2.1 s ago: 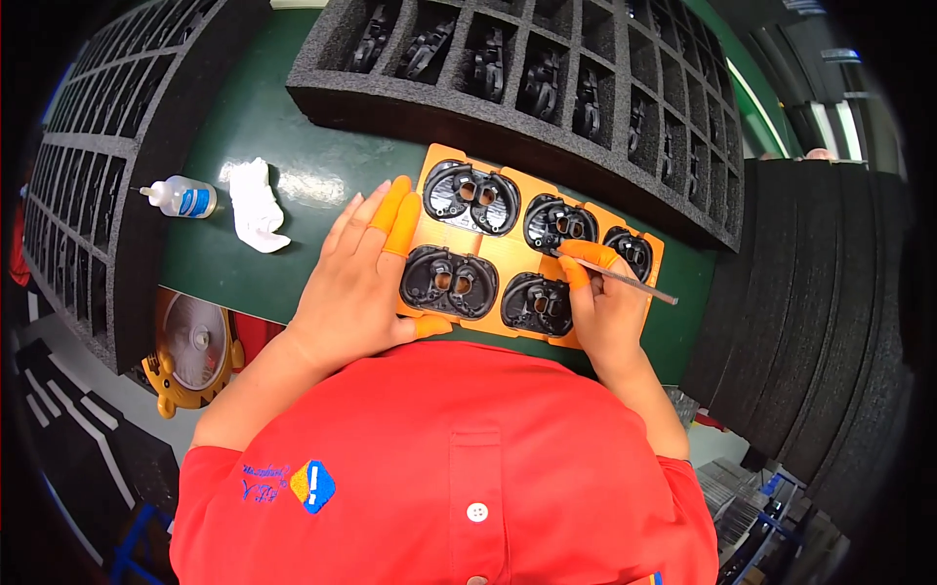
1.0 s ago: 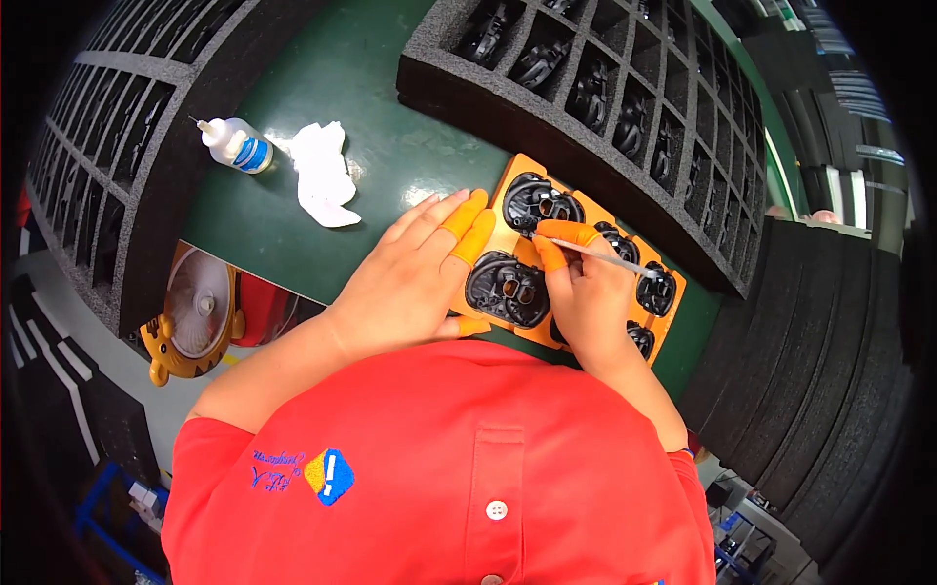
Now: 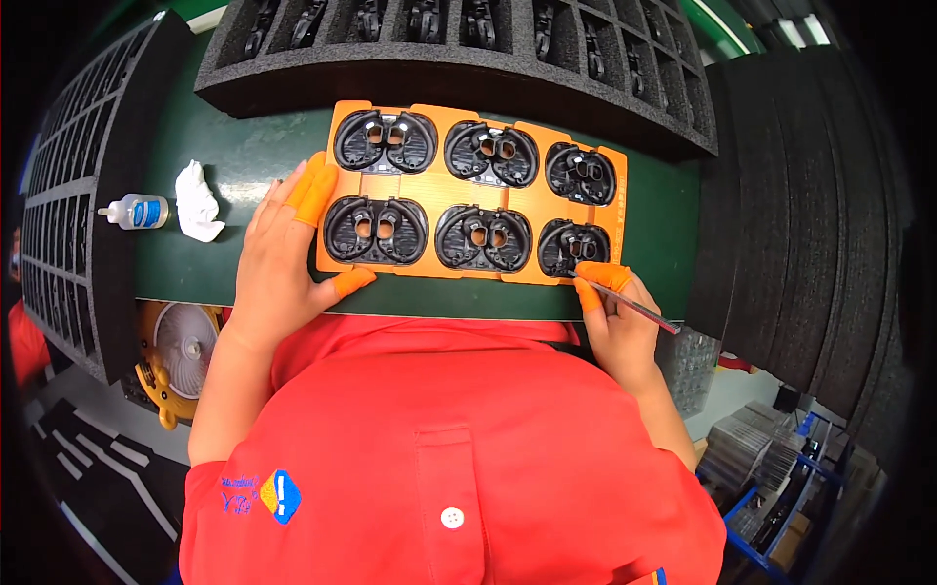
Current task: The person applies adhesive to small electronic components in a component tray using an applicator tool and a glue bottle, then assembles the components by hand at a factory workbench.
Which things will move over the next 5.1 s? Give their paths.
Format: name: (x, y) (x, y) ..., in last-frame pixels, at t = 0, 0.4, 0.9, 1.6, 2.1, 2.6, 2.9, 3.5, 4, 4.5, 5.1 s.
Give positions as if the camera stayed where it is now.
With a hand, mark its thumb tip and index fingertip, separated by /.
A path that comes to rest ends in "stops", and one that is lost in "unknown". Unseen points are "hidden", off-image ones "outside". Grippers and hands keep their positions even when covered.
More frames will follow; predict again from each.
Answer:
thin red-backed adhesive strip: (630, 303) (632, 297) (639, 294) (630, 302) (620, 302) (624, 309) (660, 327) (565, 289) (559, 285) (565, 283) (555, 276)
left hand: (353, 269)/(333, 172) (361, 268)/(338, 171) (365, 266)/(335, 187) (368, 263)/(338, 176) (366, 257)/(337, 172) (367, 259)/(338, 175) (366, 261)/(331, 180) (368, 266)/(336, 187) (372, 267)/(340, 190) (372, 267)/(339, 197) (372, 266)/(340, 189)
right hand: (580, 280)/(587, 267) (578, 280)/(586, 269) (583, 282)/(590, 268) (580, 281)/(585, 269) (581, 280)/(583, 269) (582, 285)/(584, 271) (613, 293)/(622, 280) (507, 278)/(507, 262) stops

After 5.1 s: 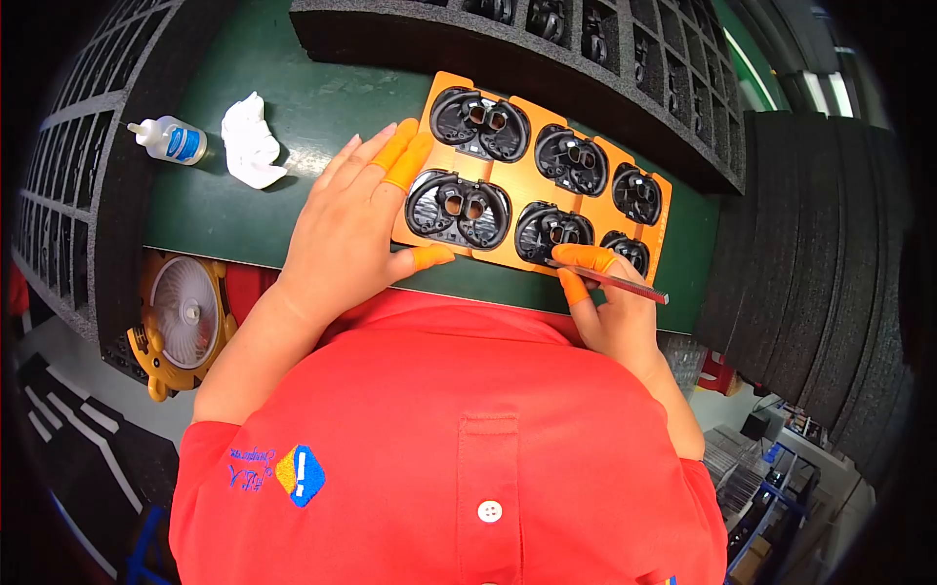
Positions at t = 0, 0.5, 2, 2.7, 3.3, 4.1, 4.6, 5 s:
thin red-backed adhesive strip: (609, 281) (615, 273) (535, 250) (781, 76) hidden hidden hidden hidden
thin silver adhesive strip: hidden hidden hidden hidden hidden hidden outside (531, 182)
left hand: (433, 246)/(420, 161) (431, 242)/(422, 160) (402, 241)/(395, 211) (416, 270)/(414, 173) (416, 263)/(402, 176) (410, 271)/(409, 173) (413, 266)/(412, 178) (417, 271)/(428, 169)
right hand: (567, 275)/(566, 255) (561, 274)/(560, 253) (486, 252)/(483, 234) (729, 79)/(729, 60) unknown

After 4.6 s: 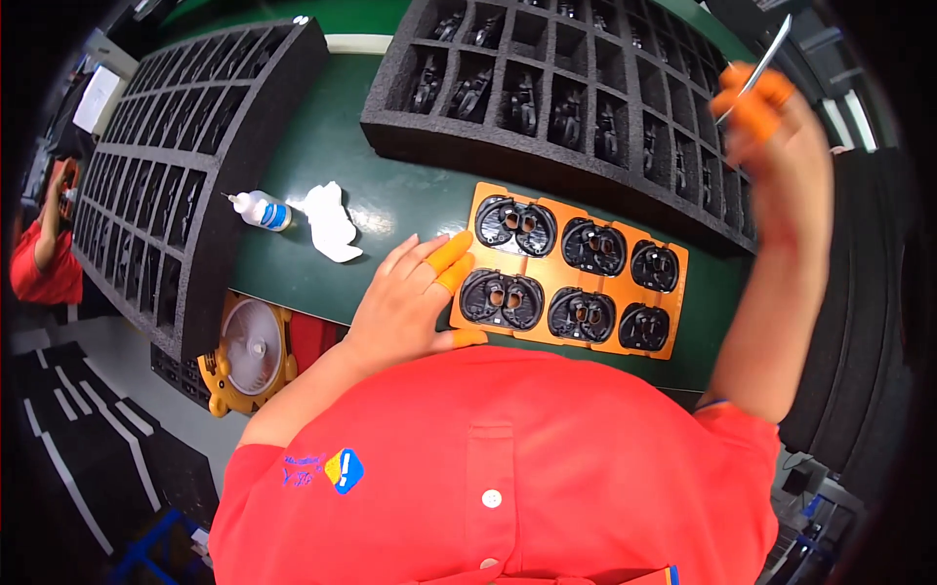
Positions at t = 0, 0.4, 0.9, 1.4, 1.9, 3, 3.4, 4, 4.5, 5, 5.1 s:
thin silver adhesive strip: (757, 72) (563, 269) (550, 312) (575, 307) (638, 299) (663, 318) (674, 315) (684, 321) (694, 363) (659, 390) (657, 391)
left hand: (465, 332)/(467, 260) (468, 337)/(481, 253) (477, 317)/(482, 268) (476, 333)/(483, 260) (469, 330)/(463, 283) (483, 330)/(477, 245) (474, 329)/(476, 241) (471, 327)/(476, 238) (468, 324)/(478, 238) (463, 320)/(480, 235) (462, 320)/(478, 234)
right hand: (737, 93)/(722, 68) (529, 259)/(536, 240) (541, 289)/(521, 275) (559, 279)/(548, 263) (612, 286)/(626, 278) (636, 298)/(647, 288) (659, 296)/(672, 291) (669, 304)/(679, 297) (676, 341)/(688, 344) (644, 368)/(655, 361) (641, 369)/(652, 362)

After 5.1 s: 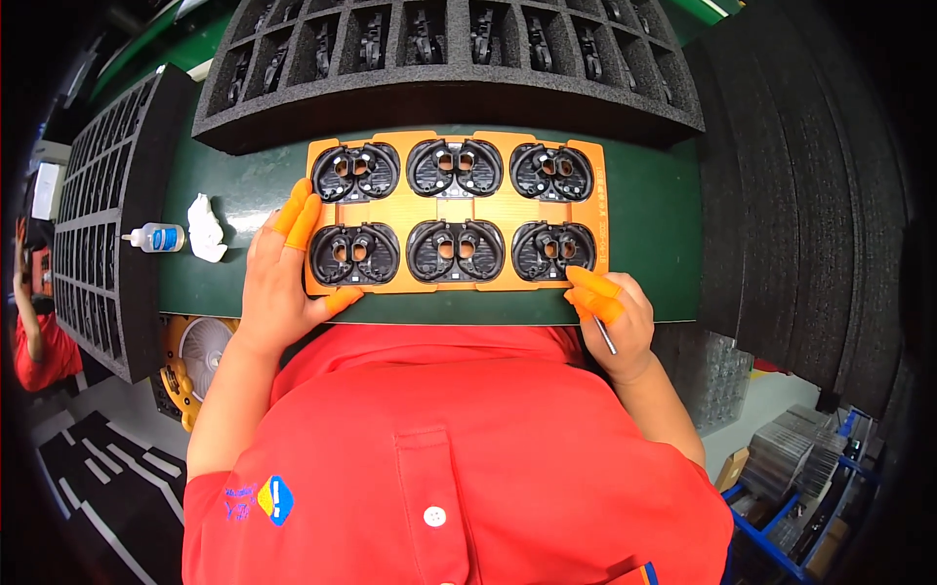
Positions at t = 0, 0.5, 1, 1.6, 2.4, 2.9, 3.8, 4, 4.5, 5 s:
thin silver adhesive strip: (599, 323) (580, 316) (587, 307) (535, 302) (494, 310) (438, 306) (399, 301) (403, 314) outside outside
left hand: (348, 289)/(316, 198) (350, 286)/(318, 196) (359, 285)/(320, 199) (360, 285)/(319, 199) (368, 285)/(323, 201) (369, 285)/(321, 202) (365, 282)/(327, 214) (366, 281)/(328, 210) (369, 297)/(324, 209) (372, 294)/(328, 202)
right hand: (574, 299)/(579, 288) (551, 288)/(559, 282) (558, 287)/(572, 281) (503, 293)/(516, 284) (473, 287)/(466, 282) (415, 291)/(408, 288) (389, 287)/(363, 276) (391, 296)/(366, 293) outside outside

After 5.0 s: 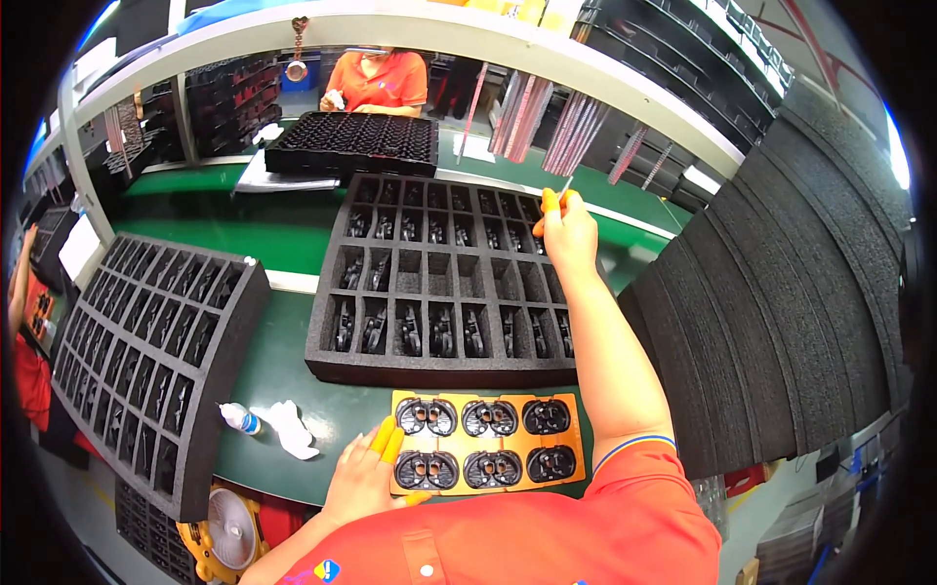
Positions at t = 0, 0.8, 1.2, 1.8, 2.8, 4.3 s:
black oval plastic housing: (552, 464) (552, 464) (552, 464) (587, 442) (560, 426) (556, 282)
black oval plastic housing: (426, 471) (426, 471) (426, 471) (424, 469) (445, 464) hidden
left hand: (426, 497)/(396, 432) (418, 497)/(393, 433) (404, 503)/(389, 432) (414, 491)/(404, 434) (422, 484)/(425, 461) (532, 289)/(539, 270)
right hand: (545, 191)/(550, 208) (592, 263)/(601, 241) (575, 438)/(579, 428) (587, 439)/(591, 426) (563, 427)/(576, 408) (582, 273)/(580, 266)

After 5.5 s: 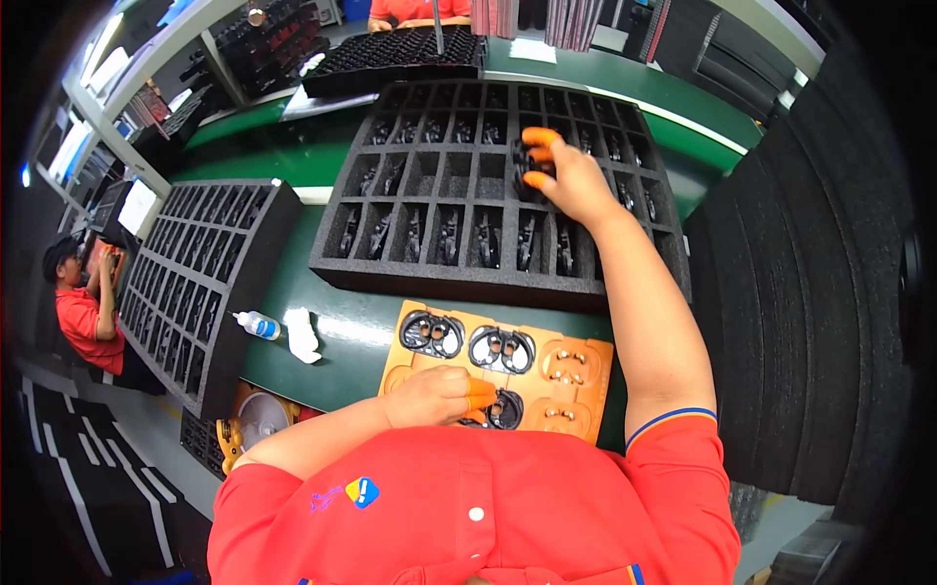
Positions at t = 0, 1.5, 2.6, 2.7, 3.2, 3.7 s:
black oval plastic housing: (496, 409) (484, 176) hidden hidden hidden hidden
black oval plastic housing: (501, 350) (501, 350) (472, 174) (472, 176) (454, 180) (454, 180)
black oval plastic housing: (432, 333) (430, 333) (446, 329) (423, 272) (404, 220) (388, 176)
left hand: (474, 424)/(487, 403) (406, 337)/(410, 309) (430, 343)/(425, 319) (410, 299)/(395, 272) (429, 183)/(419, 167) (366, 159)/(375, 139)
right hand: (527, 176)/(530, 142) (562, 158)/(562, 141) (464, 195)/(471, 167) (461, 185)/(466, 158) (469, 178)/(466, 168) (478, 176)/(473, 169)

